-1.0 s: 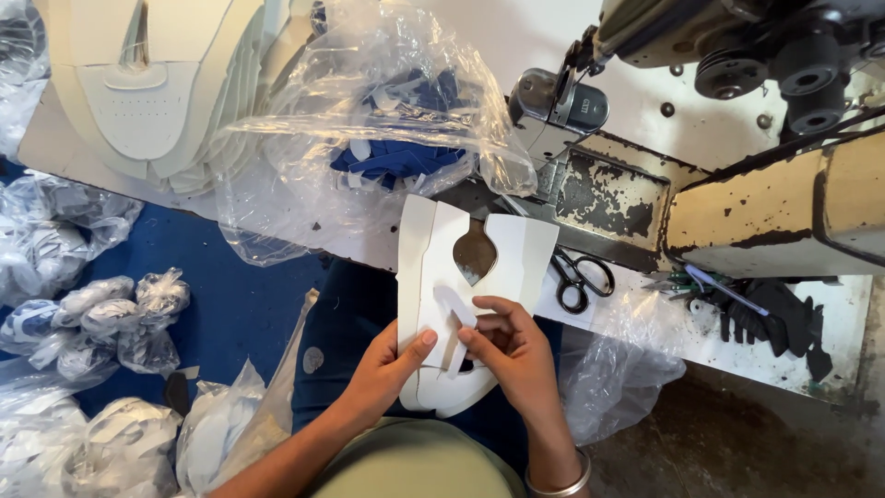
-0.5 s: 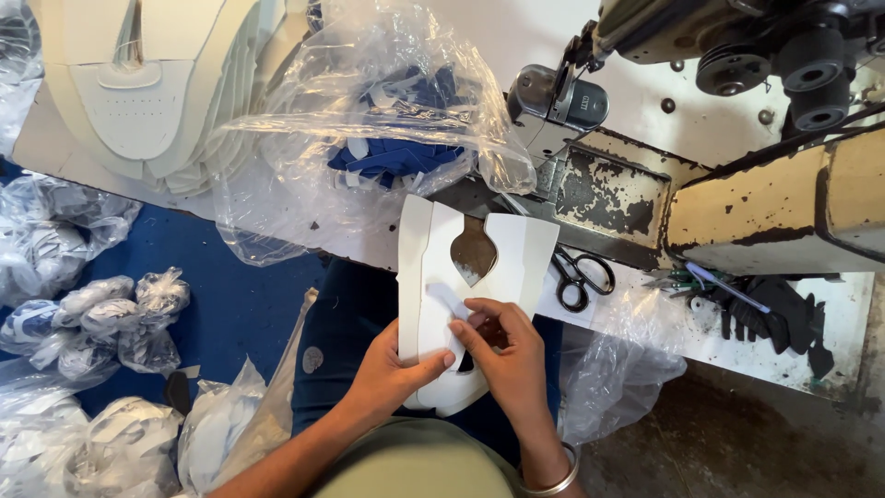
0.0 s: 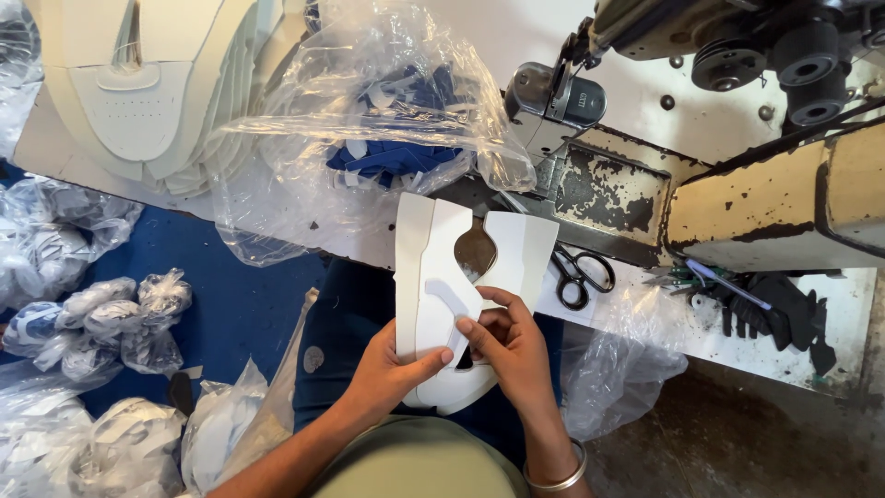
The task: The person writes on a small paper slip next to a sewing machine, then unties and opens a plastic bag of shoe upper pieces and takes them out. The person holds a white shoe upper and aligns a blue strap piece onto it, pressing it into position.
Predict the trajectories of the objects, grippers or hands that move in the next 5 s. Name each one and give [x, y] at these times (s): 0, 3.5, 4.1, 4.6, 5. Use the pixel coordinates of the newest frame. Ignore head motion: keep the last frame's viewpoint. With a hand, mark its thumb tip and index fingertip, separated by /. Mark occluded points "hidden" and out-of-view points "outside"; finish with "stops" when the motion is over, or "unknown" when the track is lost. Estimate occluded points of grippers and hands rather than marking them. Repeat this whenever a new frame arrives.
pale blue strap piece: [458, 310] [440, 288] [447, 298] stops
left hand: [446, 354]/[444, 328] [431, 332]/[430, 304] [434, 346]/[436, 321] [434, 344]/[435, 320] [441, 346]/[436, 311]
right hand: [466, 324]/[475, 295] [588, 379]/[596, 347] [463, 317]/[469, 279] stops

